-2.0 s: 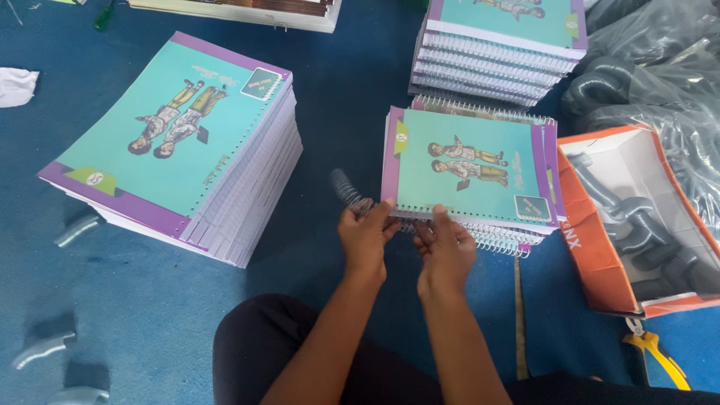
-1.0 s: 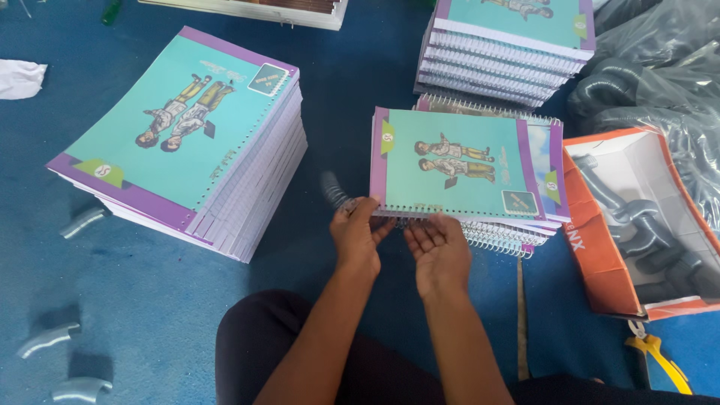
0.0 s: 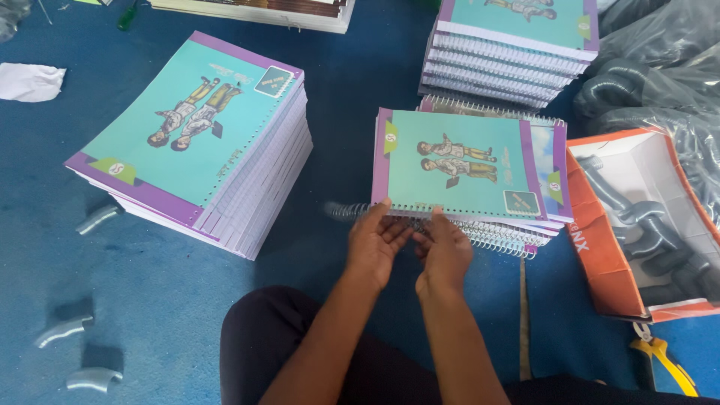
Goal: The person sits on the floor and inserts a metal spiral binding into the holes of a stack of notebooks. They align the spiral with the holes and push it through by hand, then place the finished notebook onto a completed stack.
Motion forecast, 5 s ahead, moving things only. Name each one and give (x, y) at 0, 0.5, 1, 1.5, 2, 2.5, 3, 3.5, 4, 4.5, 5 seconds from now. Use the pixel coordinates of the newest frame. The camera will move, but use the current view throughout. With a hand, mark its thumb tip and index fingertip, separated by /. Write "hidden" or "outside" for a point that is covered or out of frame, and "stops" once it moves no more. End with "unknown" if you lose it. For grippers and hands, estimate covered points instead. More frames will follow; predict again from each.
left hand: (384, 205)/(389, 207) (395, 212)/(391, 206) (384, 199)/(395, 206) (382, 209)/(380, 214) (376, 204)/(379, 198) (377, 196)/(381, 214) (372, 207)/(377, 205) (378, 209)/(367, 208) (362, 197)/(381, 201) (391, 211)/(389, 208) (375, 201)/(388, 202)
right hand: (439, 210)/(436, 220) (443, 201)/(419, 219) (421, 217)/(427, 209) (433, 208)/(422, 209) (422, 211)/(426, 219) (441, 220)/(439, 225) (441, 214)/(435, 224) (444, 201)/(424, 228) (421, 218)/(427, 210) (436, 202)/(419, 211) (420, 214)/(423, 216)

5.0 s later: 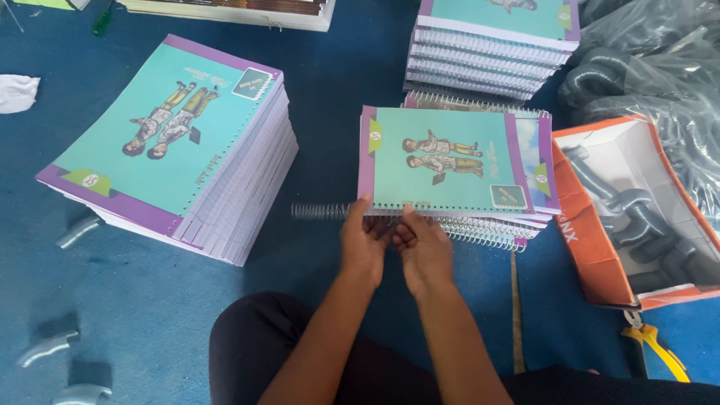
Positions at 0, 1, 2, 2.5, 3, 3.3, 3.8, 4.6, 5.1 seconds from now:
left hand: (362, 198)/(377, 199) (367, 192)/(376, 209) (372, 197)/(372, 213) (379, 209)/(376, 196) (369, 193)/(382, 205) (368, 210)/(373, 199) (369, 195)/(374, 214) (365, 207)/(370, 205) (383, 202)/(378, 210)
right hand: (409, 210)/(412, 212) (430, 218)/(421, 219) (431, 203)/(419, 202) (423, 199)/(416, 211) (409, 217)/(416, 209) (416, 203)/(415, 216) (440, 219)/(436, 219) (439, 205)/(430, 214) (434, 206)/(422, 202)

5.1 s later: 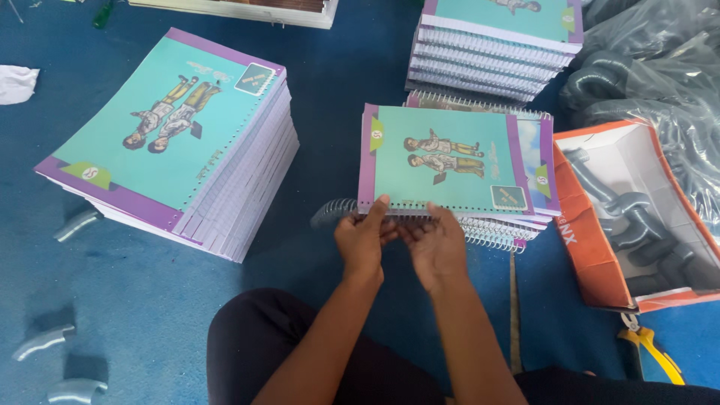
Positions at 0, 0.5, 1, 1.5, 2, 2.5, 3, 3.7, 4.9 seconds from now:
left hand: (383, 198)/(378, 207) (387, 211)/(382, 197) (387, 198)/(387, 217) (395, 211)/(387, 199) (385, 199)/(386, 210) (373, 210)/(369, 200) (380, 198)/(374, 209) (384, 211)/(370, 196) (372, 184)/(376, 194)
right hand: (434, 203)/(422, 198) (426, 198)/(418, 212) (417, 212)/(422, 203) (423, 198)/(418, 211) (447, 211)/(440, 215) (450, 197)/(435, 215) (437, 208)/(432, 201) (435, 193)/(424, 217) (421, 214)/(426, 203)

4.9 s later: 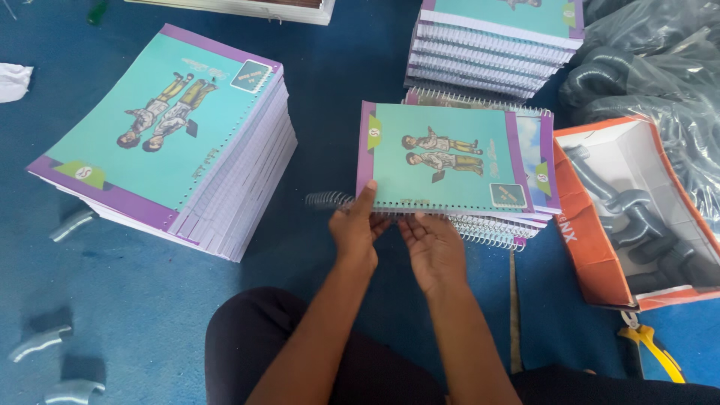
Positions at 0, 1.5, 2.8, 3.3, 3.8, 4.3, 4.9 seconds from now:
left hand: (371, 185)/(376, 195) (366, 191)/(369, 207) (365, 199)/(359, 206) (359, 199)/(363, 194) (369, 191)/(371, 206) (386, 206)/(374, 195) (379, 190)/(382, 201)
right hand: (420, 215)/(426, 204) (452, 214)/(448, 214) (452, 196)/(432, 200) (431, 201)/(427, 209) (422, 212)/(426, 199) (427, 195)/(422, 210) (462, 211)/(458, 217)

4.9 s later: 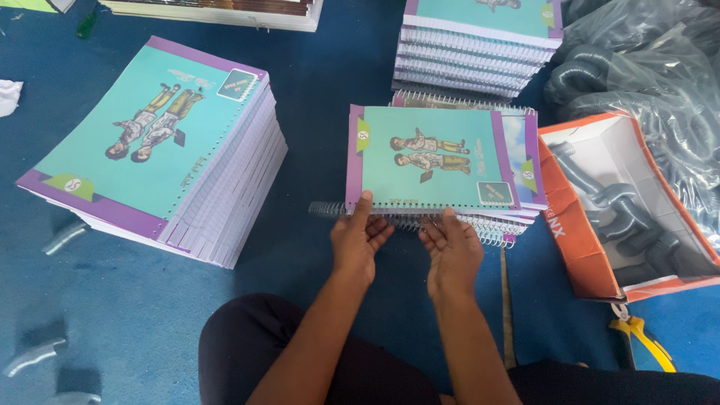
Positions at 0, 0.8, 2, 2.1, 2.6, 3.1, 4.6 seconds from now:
left hand: (367, 195)/(372, 206) (359, 208)/(355, 208) (379, 198)/(388, 209) (375, 199)/(390, 207) (373, 210)/(368, 208) (354, 205)/(362, 203) (359, 206)/(360, 205)
right hand: (450, 213)/(447, 219) (449, 192)/(428, 217) (425, 215)/(428, 204) (425, 211)/(427, 207) (435, 199)/(426, 201) (430, 207)/(429, 211) (453, 199)/(440, 219)

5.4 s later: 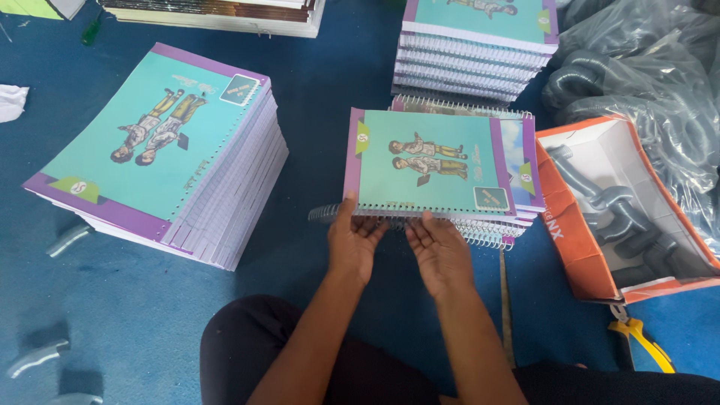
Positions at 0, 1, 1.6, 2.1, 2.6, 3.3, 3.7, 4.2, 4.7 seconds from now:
left hand: (349, 198)/(363, 199) (364, 201)/(368, 208) (369, 203)/(364, 211) (342, 206)/(347, 206) (346, 201)/(343, 200) (355, 208)/(353, 207) (351, 189)/(362, 211) (346, 198)/(351, 203) (342, 198)/(351, 199)
right hand: (428, 214)/(430, 215) (424, 213)/(429, 210) (428, 210)/(430, 206) (432, 201)/(429, 213) (433, 207)/(433, 209) (432, 201)/(429, 214) (428, 213)/(429, 212) (453, 215)/(448, 214) (455, 211)/(450, 218)

